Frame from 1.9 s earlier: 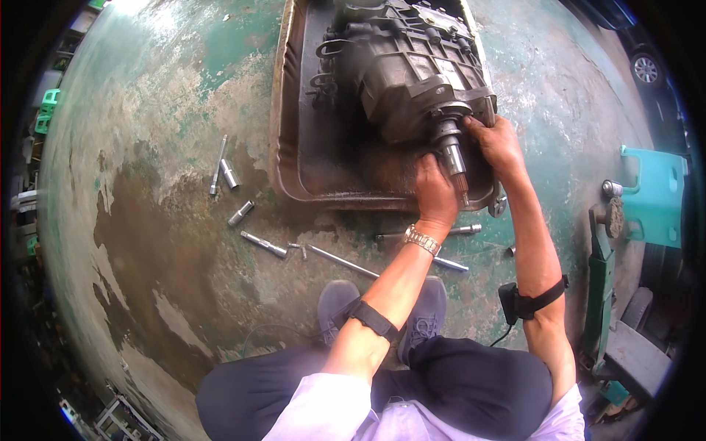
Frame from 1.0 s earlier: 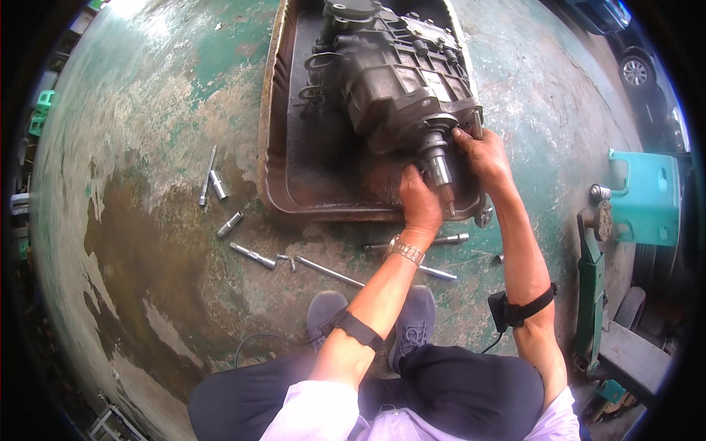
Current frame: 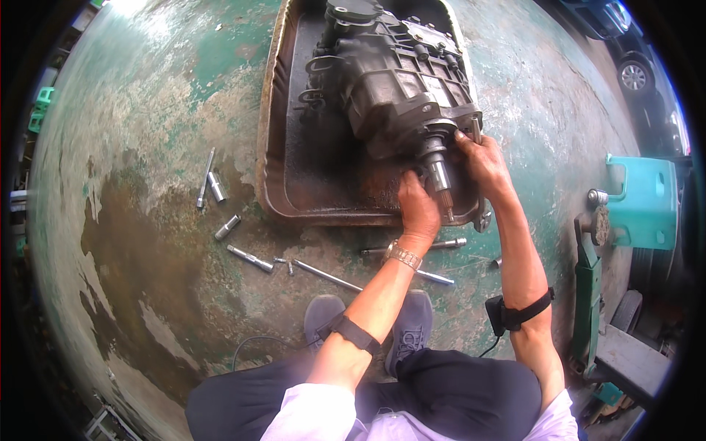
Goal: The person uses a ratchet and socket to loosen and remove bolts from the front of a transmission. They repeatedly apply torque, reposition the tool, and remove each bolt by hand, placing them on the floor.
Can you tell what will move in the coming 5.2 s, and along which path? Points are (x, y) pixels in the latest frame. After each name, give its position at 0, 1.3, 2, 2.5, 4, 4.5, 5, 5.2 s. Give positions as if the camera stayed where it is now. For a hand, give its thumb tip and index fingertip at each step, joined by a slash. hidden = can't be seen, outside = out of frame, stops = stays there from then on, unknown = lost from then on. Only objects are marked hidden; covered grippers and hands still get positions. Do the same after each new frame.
long ratchet wrench with socket: (480, 180) (481, 182) (480, 182) (481, 183) (481, 194) (503, 211) (519, 232) (523, 239)
small steel bolt: hidden hidden hidden hidden (460, 136) (481, 148) hidden hidden
left hand: (431, 178)/(420, 180) (432, 184)/(421, 177) (436, 180)/(421, 181) (435, 180)/(422, 180) (417, 175)/(412, 175) (491, 152)/(479, 167) (299, 268)/(288, 264) (287, 276)/(277, 273)
right hand: (455, 135)/(458, 150) (461, 134)/(461, 149) (456, 134)/(456, 146) (458, 135)/(460, 148) (461, 143)/(461, 149) (478, 171)/(475, 165) (547, 180)/(530, 172) (546, 191)/(530, 184)

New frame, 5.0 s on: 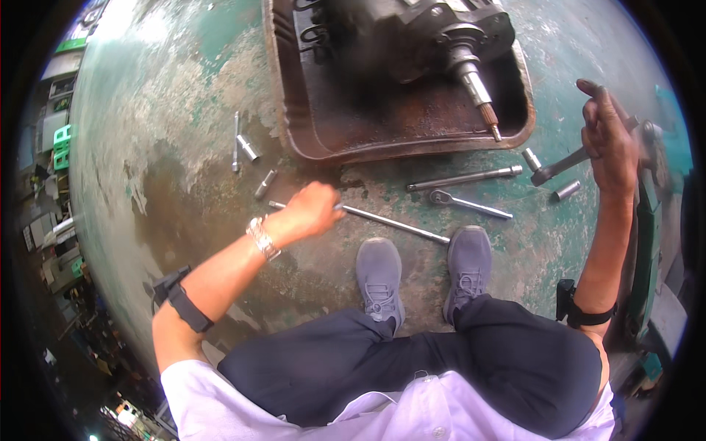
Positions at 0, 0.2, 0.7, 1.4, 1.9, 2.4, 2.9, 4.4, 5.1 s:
long ratchet wrench with socket: (578, 157) (583, 166) (603, 171) (542, 109) (529, 98) (517, 95) (514, 87) (513, 93) (538, 70)
left hand: (340, 213)/(329, 210) (334, 223)/(323, 221) (335, 222)/(317, 218) (418, 79)/(424, 83) (429, 82)/(429, 76) (440, 85)/(442, 77) (447, 88)/(446, 77) (451, 87)/(452, 75) (448, 79)/(451, 74)
right hand: (601, 92)/(580, 83) (603, 107)/(583, 99) (644, 122)/(618, 107) (593, 83)/(573, 71) (579, 76)/(560, 64) (566, 73)/(549, 65) (560, 63)/(544, 59) (558, 71)/(551, 69) (566, 42)/(548, 36)

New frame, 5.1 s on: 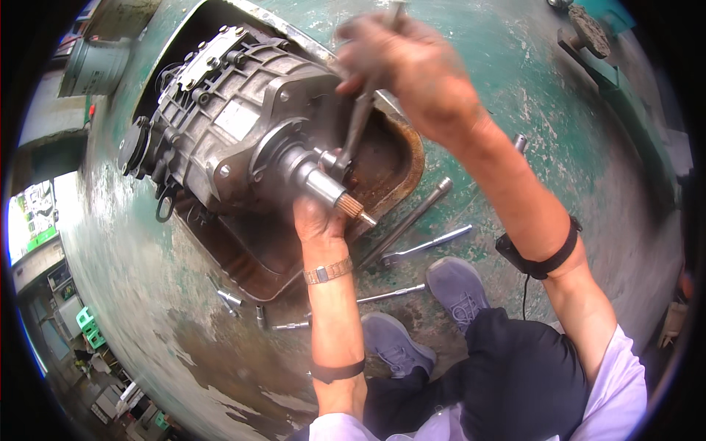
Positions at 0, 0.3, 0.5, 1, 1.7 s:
long ratchet wrench with socket: (363, 108) (382, 106) (329, 118) (387, 106) hidden
right hand: (362, 40)/(347, 51) (399, 34)/(388, 40) (285, 61)/(287, 67) (411, 37)/(394, 43) (242, 165)/(252, 156)

